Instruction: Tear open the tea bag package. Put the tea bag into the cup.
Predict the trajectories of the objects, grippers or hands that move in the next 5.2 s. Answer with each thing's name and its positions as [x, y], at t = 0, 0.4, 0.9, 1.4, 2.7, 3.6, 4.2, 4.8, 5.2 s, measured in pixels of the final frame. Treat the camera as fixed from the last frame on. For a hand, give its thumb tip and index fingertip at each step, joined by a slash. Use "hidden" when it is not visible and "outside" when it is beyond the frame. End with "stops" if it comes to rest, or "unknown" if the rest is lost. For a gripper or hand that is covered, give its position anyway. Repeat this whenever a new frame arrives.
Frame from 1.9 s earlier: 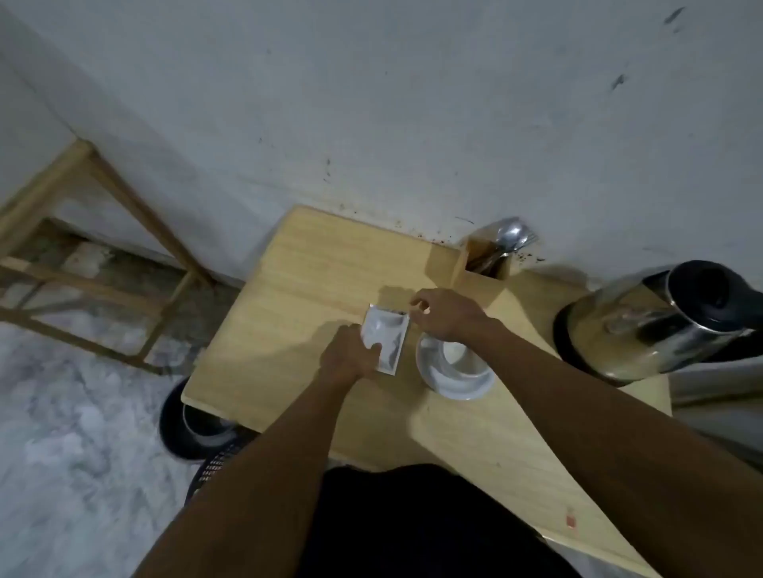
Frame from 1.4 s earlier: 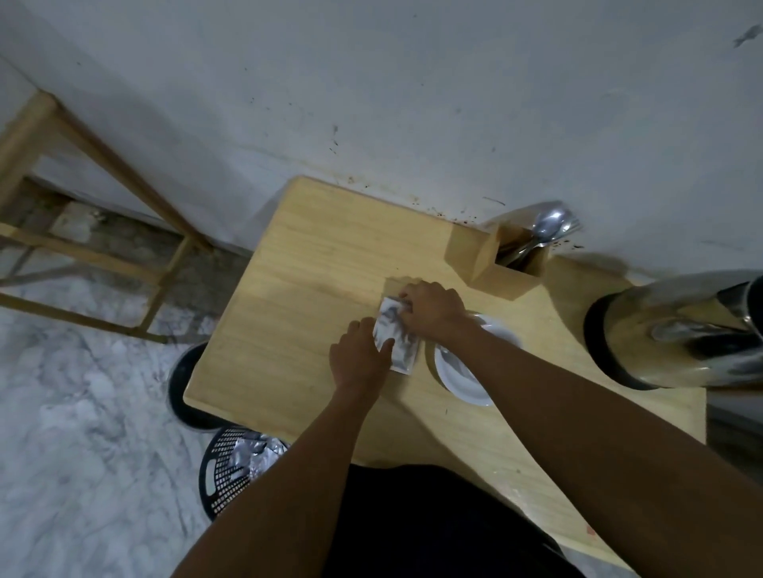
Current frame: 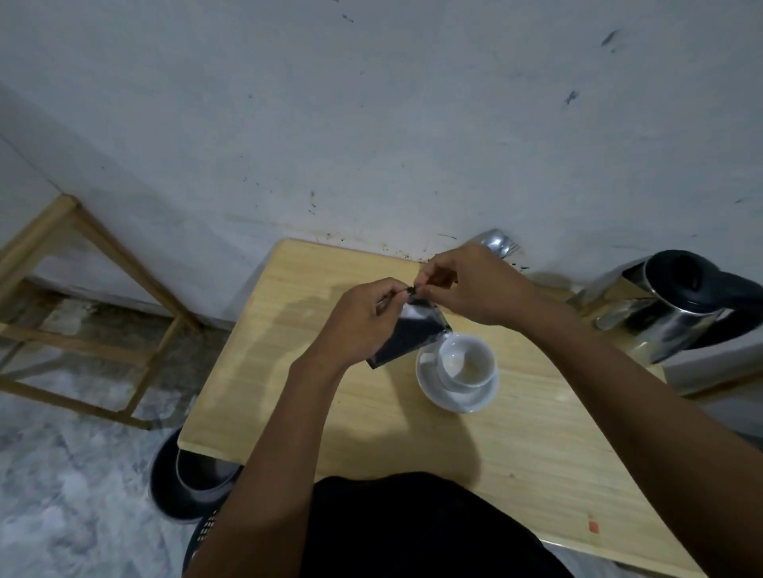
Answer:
silver foil tea sachet: [409, 330] [415, 335] [409, 332] [408, 322] [357, 321] [373, 334] [482, 344] [506, 368] [492, 349]
torn foil strip: hidden hidden hidden hidden [453, 324] [400, 346] stops
left hand: [404, 292]/[414, 300] [411, 289]/[421, 302] [403, 275]/[419, 291] [401, 270]/[416, 286] [348, 291]/[361, 308] [364, 303]/[375, 317] [461, 329]/[470, 337] [432, 364]/[433, 348] [426, 362]/[439, 352]
right hand: [416, 291]/[416, 291] [423, 287]/[419, 287] [416, 280]/[412, 282] [416, 269]/[415, 269] [463, 303]/[466, 292] [392, 341]/[394, 349] [497, 379]/[494, 371] [535, 374]/[528, 376] [517, 349]/[512, 341]

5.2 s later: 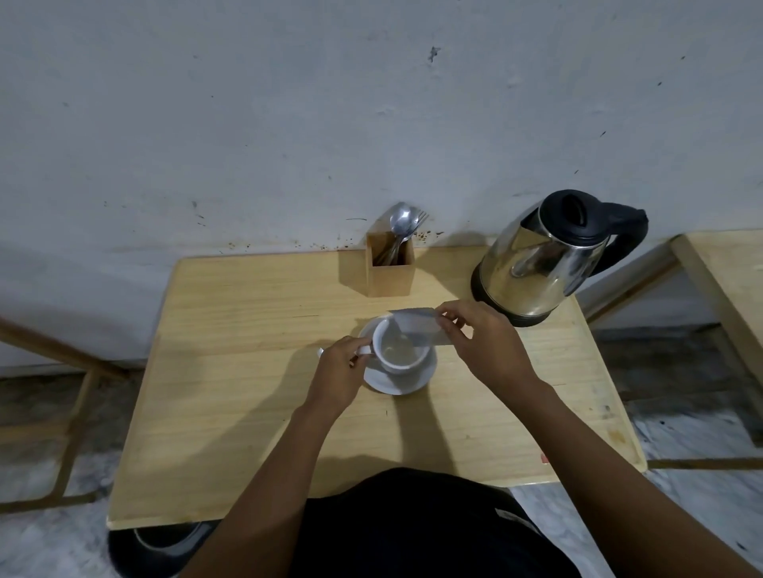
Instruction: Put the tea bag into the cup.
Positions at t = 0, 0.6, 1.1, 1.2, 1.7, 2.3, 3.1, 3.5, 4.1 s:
silver foil tea sachet: [420, 327] [411, 326] [411, 320] [411, 320] [410, 322] [412, 334] [402, 331] [403, 323] [405, 334]
left hand: [362, 355]/[374, 340] [362, 355]/[374, 339] [362, 355]/[373, 340] [362, 356]/[373, 341] [362, 355]/[372, 340] [368, 351]/[376, 340] [375, 335]/[380, 335] stops
right hand: [442, 321]/[436, 313] [432, 315]/[431, 302] [430, 313]/[431, 302] [428, 314]/[430, 303] [428, 313]/[427, 303] [425, 325]/[420, 320] [429, 327]/[428, 324] [427, 326]/[426, 325] [430, 330]/[430, 331]

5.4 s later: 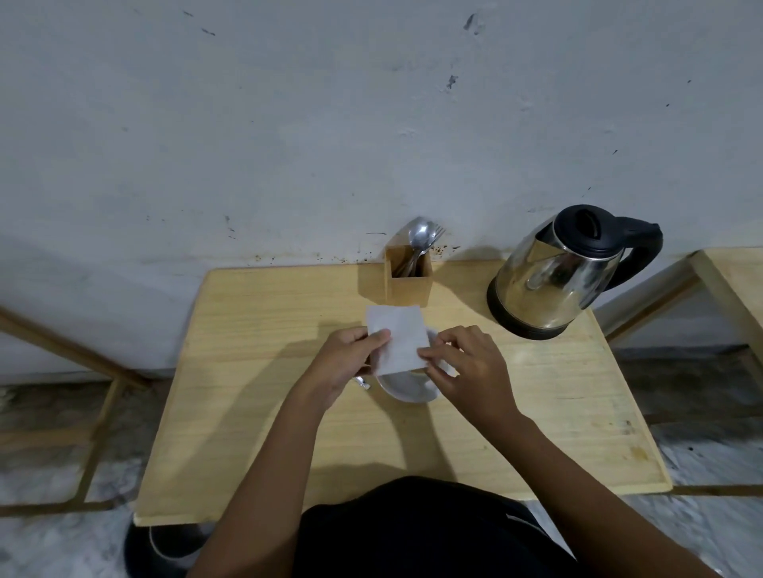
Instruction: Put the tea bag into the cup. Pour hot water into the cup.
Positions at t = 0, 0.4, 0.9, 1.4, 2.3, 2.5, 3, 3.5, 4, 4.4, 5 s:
silver foil tea sachet: [397, 338] [344, 360] [345, 372] stops
steel electric kettle with black handle: [560, 271] [560, 271] [560, 271] [560, 271] [560, 271] [560, 271] [561, 272] [563, 271] [559, 272] [562, 259] [540, 297]
left hand: [388, 330]/[387, 350] [336, 357]/[323, 375] [353, 378]/[343, 354] [356, 375]/[346, 362] [389, 350]/[389, 358] [389, 352]/[389, 360] [387, 351]/[392, 366] [389, 351]/[399, 369] [391, 351]/[398, 369] [395, 350]/[397, 364] [393, 356]/[397, 359]
right hand: [429, 354]/[427, 347] [408, 376]/[426, 325] [410, 375]/[424, 331] [407, 376]/[424, 328] [609, 286]/[612, 274] [644, 251]/[657, 236] [619, 212]/[612, 232] [614, 215]/[636, 250] [609, 223]/[649, 247] [603, 205]/[655, 226] [534, 243]/[604, 240]

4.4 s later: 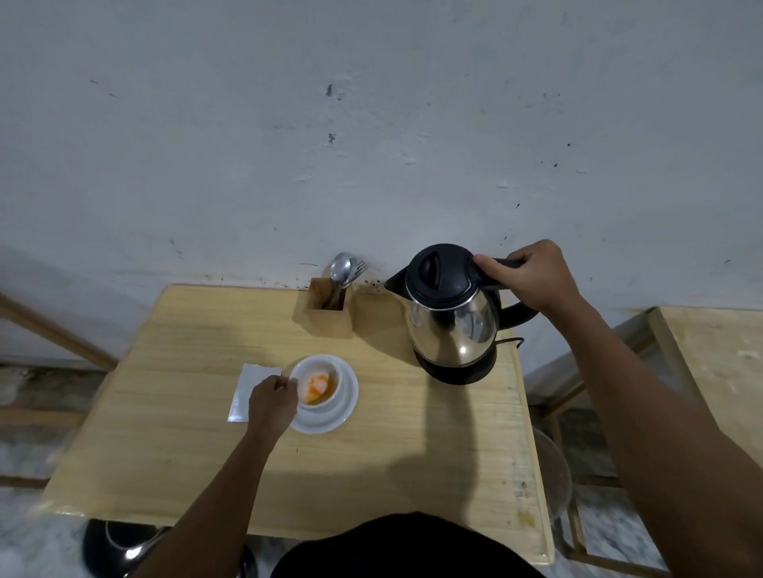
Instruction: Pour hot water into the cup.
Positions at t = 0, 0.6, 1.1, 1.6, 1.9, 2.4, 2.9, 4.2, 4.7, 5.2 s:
steel electric kettle with black handle: [451, 307] [407, 345] [392, 364] [384, 377] [388, 378] [397, 385] [399, 387] [401, 382] stops
right hand: [474, 260]/[526, 285] [383, 294]/[448, 297] [350, 321]/[412, 318] [333, 336]/[396, 336] [336, 335]/[399, 335] [342, 339]/[407, 342] [342, 341]/[409, 343] [342, 337]/[407, 328] [343, 336]/[409, 331] [373, 329]/[439, 341]

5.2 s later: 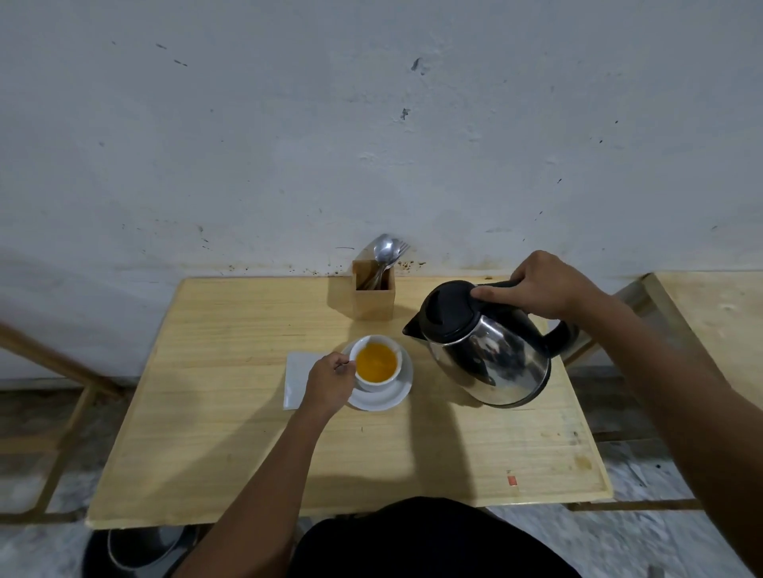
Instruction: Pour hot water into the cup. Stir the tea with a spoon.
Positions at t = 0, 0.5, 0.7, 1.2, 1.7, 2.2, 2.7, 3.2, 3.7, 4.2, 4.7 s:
steel electric kettle with black handle: [483, 342] [505, 306] [513, 285] [505, 283] [506, 288] [506, 289] [516, 287] stops
metal spoon: hidden hidden hidden hidden hidden hidden hidden hidden [382, 266] [405, 244] [409, 325]
right hand: [473, 293]/[535, 299] [556, 250]/[580, 289] [568, 234]/[586, 271] [560, 233]/[577, 265] [568, 237]/[584, 273] [582, 232]/[587, 266] [443, 256]/[437, 261] [375, 270]/[384, 281] [379, 268]/[383, 278] [391, 240]/[394, 241] [412, 331]/[409, 330]

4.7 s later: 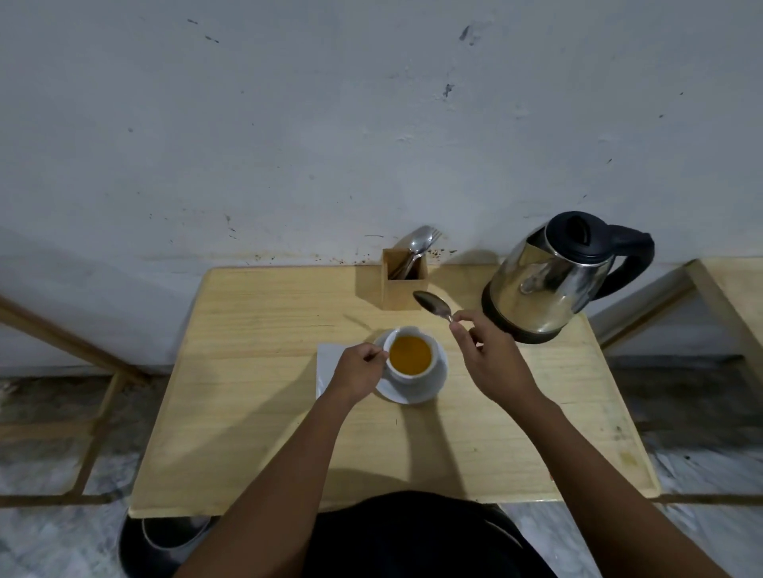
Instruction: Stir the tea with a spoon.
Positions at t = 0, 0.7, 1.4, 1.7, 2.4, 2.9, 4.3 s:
metal spoon: [449, 317] [438, 360] [431, 346] [420, 346] [422, 340] [420, 345] [448, 353]
right hand: [454, 324]/[450, 323] [455, 359]/[446, 351] [444, 324]/[445, 328] [427, 335]/[436, 339] [433, 328]/[435, 334] [429, 332]/[435, 340] [468, 375]/[463, 361]

